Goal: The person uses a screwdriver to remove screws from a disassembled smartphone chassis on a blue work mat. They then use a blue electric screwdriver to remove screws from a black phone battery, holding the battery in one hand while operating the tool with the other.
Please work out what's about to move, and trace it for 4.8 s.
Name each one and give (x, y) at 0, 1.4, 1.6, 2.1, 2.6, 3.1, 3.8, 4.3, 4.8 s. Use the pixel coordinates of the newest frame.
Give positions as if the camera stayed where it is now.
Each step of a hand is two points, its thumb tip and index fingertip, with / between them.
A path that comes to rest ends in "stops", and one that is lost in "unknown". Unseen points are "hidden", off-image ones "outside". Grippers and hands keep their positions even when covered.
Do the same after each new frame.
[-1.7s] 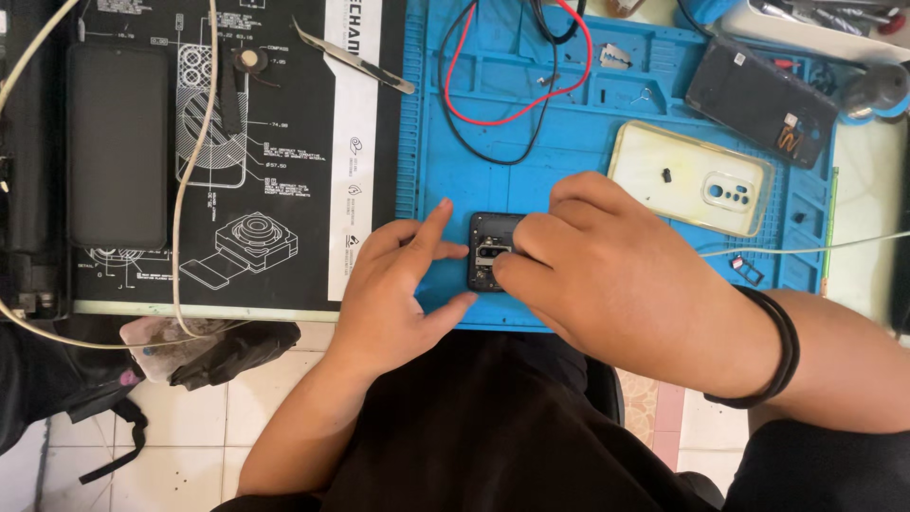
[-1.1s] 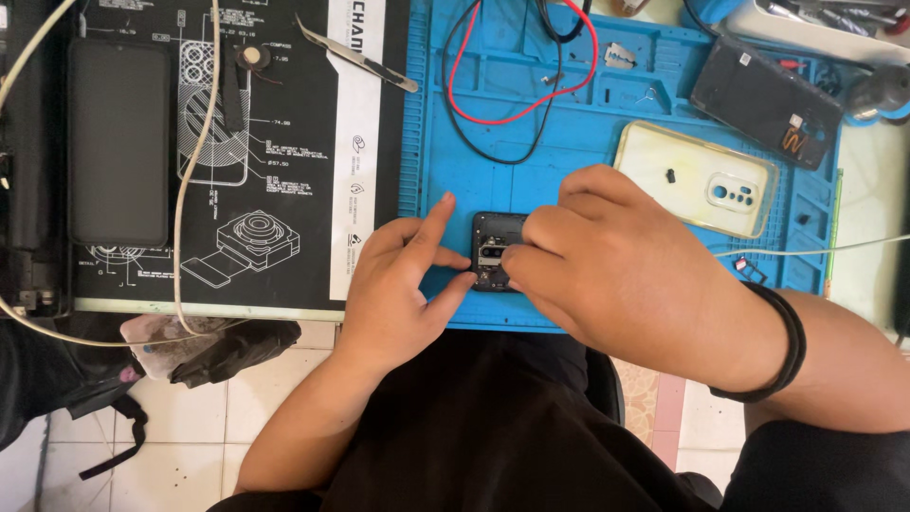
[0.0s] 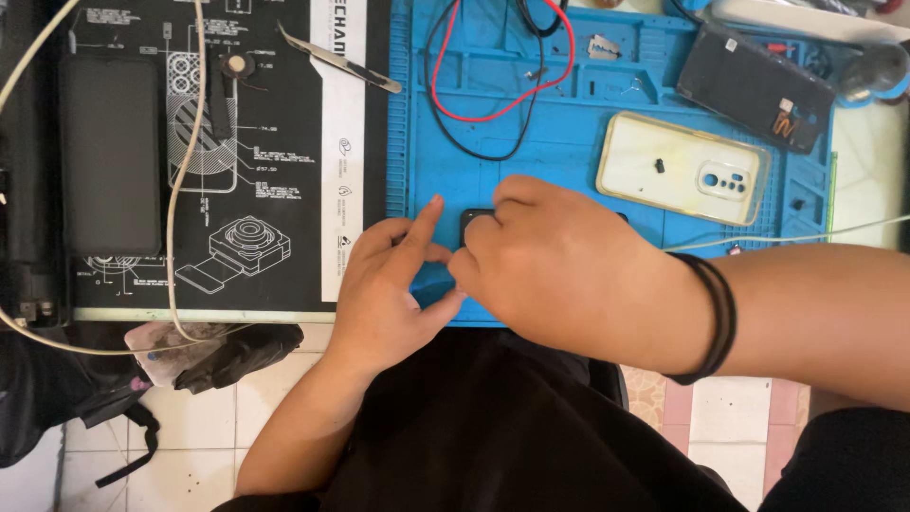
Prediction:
slim gray precision screwdriver: hidden (582, 231) (640, 241) (711, 272) (710, 269) (701, 269) (680, 245) (678, 234) (685, 250)
left hand: (458, 286)/(440, 200) (502, 278)/(490, 229) (565, 271)/(549, 249) (622, 297)/(619, 277) (615, 290)/(618, 260) (604, 284)/(607, 268) (588, 259)/(589, 243) (590, 248)/(592, 235) (611, 267)/(607, 256)
right hand: (495, 279)/(480, 266) (585, 253)/(585, 223) (662, 261)/(669, 222) (713, 297)/(730, 259) (714, 291)/(730, 256) (703, 287)/(715, 254) (695, 260)/(704, 235) (687, 245)/(689, 224) (695, 263)/(701, 243)

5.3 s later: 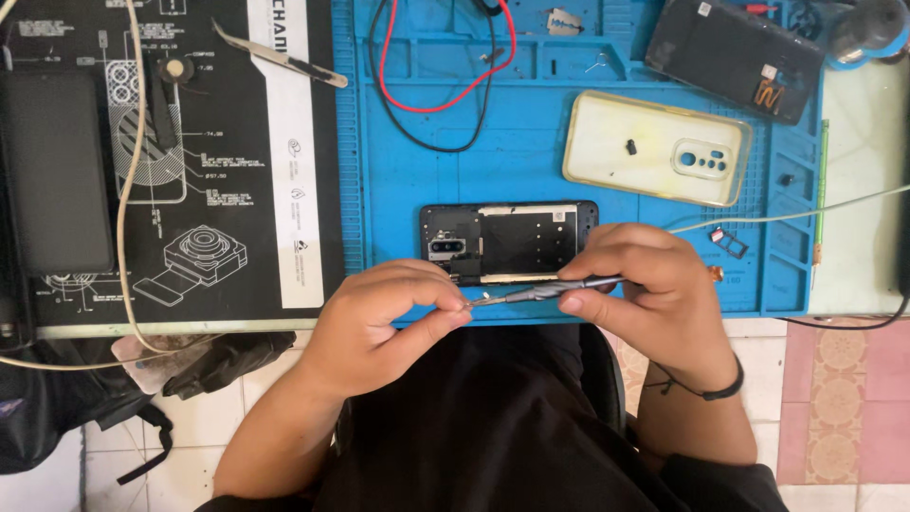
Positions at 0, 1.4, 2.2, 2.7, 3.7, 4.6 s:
slim gray precision screwdriver: (549, 290) hidden hidden hidden (465, 178) (581, 186)
left hand: (460, 319)/(456, 309) (398, 301)/(336, 188) (362, 255)/(329, 169) (382, 244)/(358, 171) (390, 215)/(375, 190) (488, 193)/(490, 175)
right hand: (566, 307)/(573, 276) (430, 303)/(424, 301) (369, 241)/(390, 230) (394, 217)/(396, 210) (481, 204)/(490, 154) (593, 208)/(606, 183)

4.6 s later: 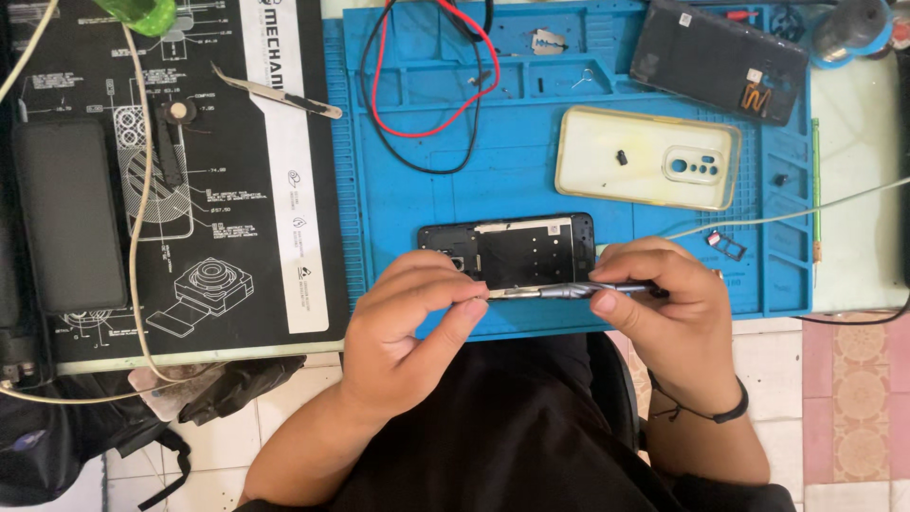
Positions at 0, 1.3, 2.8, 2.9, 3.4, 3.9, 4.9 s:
slim gray precision screwdriver: (574, 290) (655, 263) (569, 228) (572, 225) (581, 228) (591, 231) (582, 302)
left hand: (482, 307)/(483, 290) (500, 312)/(453, 218) (455, 298)/(422, 222) (457, 294)/(425, 219) (470, 289)/(438, 220) (474, 294)/(446, 232) (508, 311)/(508, 295)
right hand: (588, 302)/(600, 277) (664, 279)/(686, 263) (574, 251)/(606, 224) (575, 246)/(609, 225) (584, 243)/(616, 216) (597, 249)/(626, 232) (584, 325)/(605, 292)

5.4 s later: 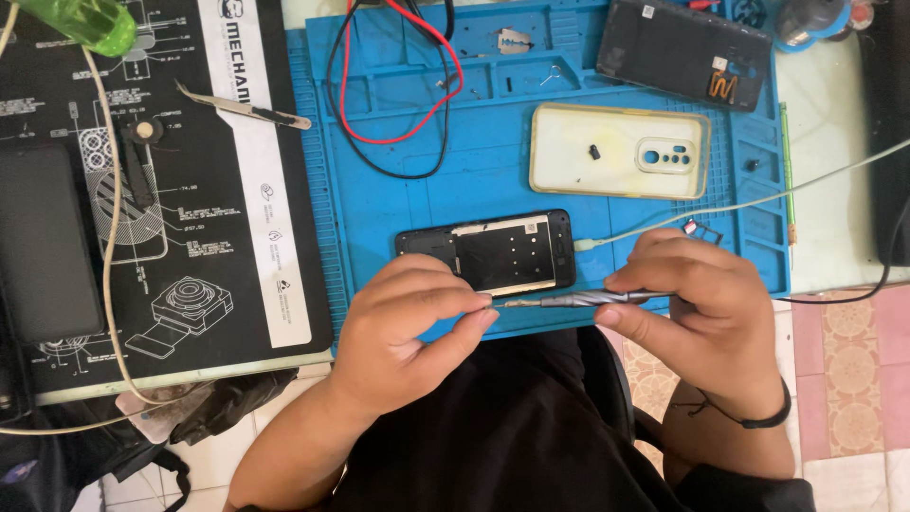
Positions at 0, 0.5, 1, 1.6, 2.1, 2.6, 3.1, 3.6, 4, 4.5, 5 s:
slim gray precision screwdriver: (586, 299) (592, 307) (604, 292) (585, 218) (554, 214) (549, 211) (552, 222) (537, 307) (561, 299) (569, 289) (576, 313)
left hand: (490, 319)/(483, 301) (497, 333)/(495, 320) (499, 337)/(472, 260) (456, 314)/(406, 221) (447, 309)/(402, 223) (442, 302)/(399, 218) (446, 310)/(404, 230) (461, 322)/(457, 300) (484, 328)/(478, 294) (479, 313)/(471, 299) (498, 349)/(480, 334)
right hand: (596, 323)/(620, 283) (601, 328)/(618, 295) (619, 306)/(631, 283) (601, 227)/(614, 210) (559, 213)/(561, 183) (558, 215)/(572, 179) (564, 242)/(586, 219) (539, 325)/(550, 290) (568, 319)/(585, 283) (577, 307)/(592, 274) (584, 329)/(595, 298)

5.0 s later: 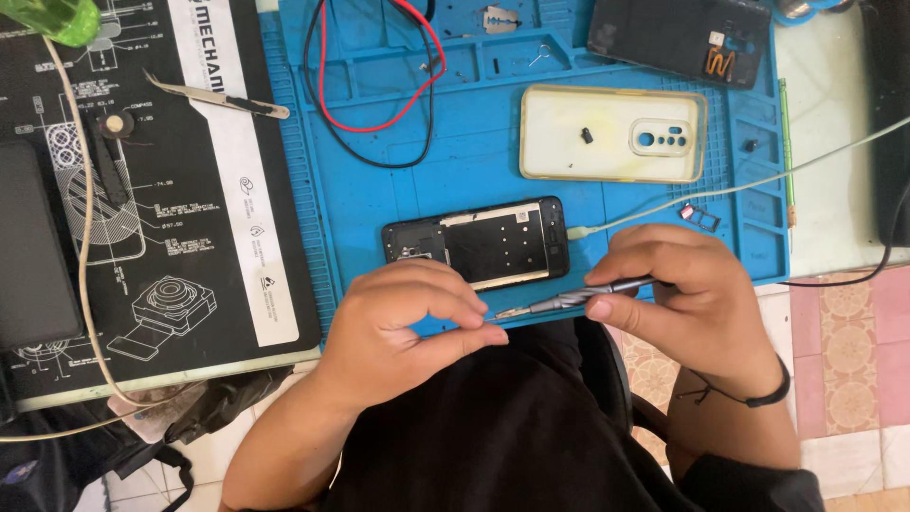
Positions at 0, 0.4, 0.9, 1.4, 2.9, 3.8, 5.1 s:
slim gray precision screwdriver: (580, 296) (592, 289) (600, 294) (642, 238) (534, 244) hidden (592, 134)
left hand: (495, 338)/(474, 322) (511, 324)/(499, 304) (537, 334)/(518, 301) (470, 311)/(401, 197) (431, 305)/(380, 217) (437, 290)/(390, 203) (419, 254)/(379, 185)
right hand: (590, 314)/(602, 279) (597, 304)/(603, 276) (599, 303)/(609, 292) (657, 250)/(673, 227) (547, 257)/(540, 223) (558, 242)/(591, 220) (592, 141)/(604, 119)

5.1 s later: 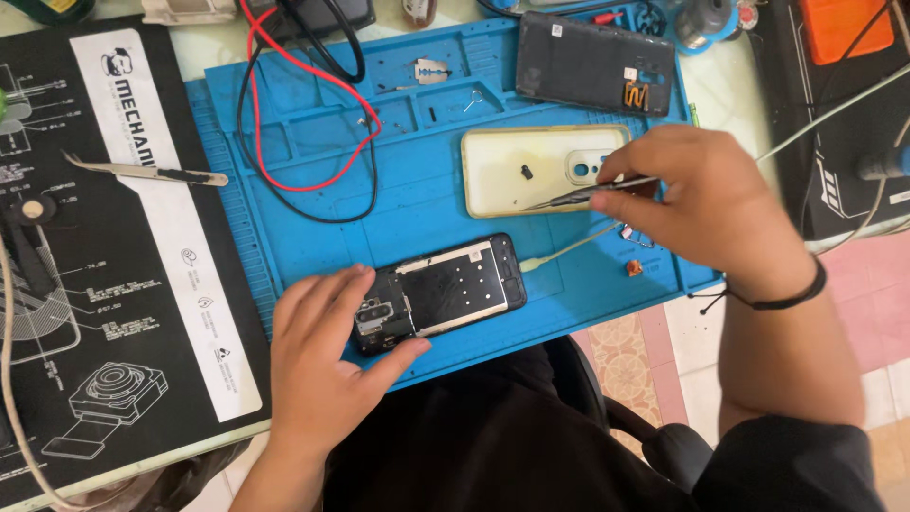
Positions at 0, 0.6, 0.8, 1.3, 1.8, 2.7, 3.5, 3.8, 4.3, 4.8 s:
slim gray precision screwdriver: (594, 192) (644, 246) (580, 321) (555, 344) (569, 352) (627, 338) (585, 342) (570, 344) (574, 334) (577, 337)
left hand: (421, 341)/(366, 273) (466, 351)/(417, 289) (504, 380)/(436, 297) (471, 387)/(402, 328) (488, 387)/(435, 334) (466, 370)/(402, 287) (451, 370)/(394, 291) (434, 392)/(364, 290) (422, 381)/(351, 292) (422, 381)/(360, 293)
right hand: (594, 200)/(605, 176) (657, 258)/(661, 233) (597, 334)/(599, 309) (575, 357)/(573, 336) (574, 355)/(573, 340) (654, 357)/(651, 339) (628, 357)/(580, 330) (594, 358)/(579, 334) (586, 357)/(602, 335) (590, 362)/(606, 339)

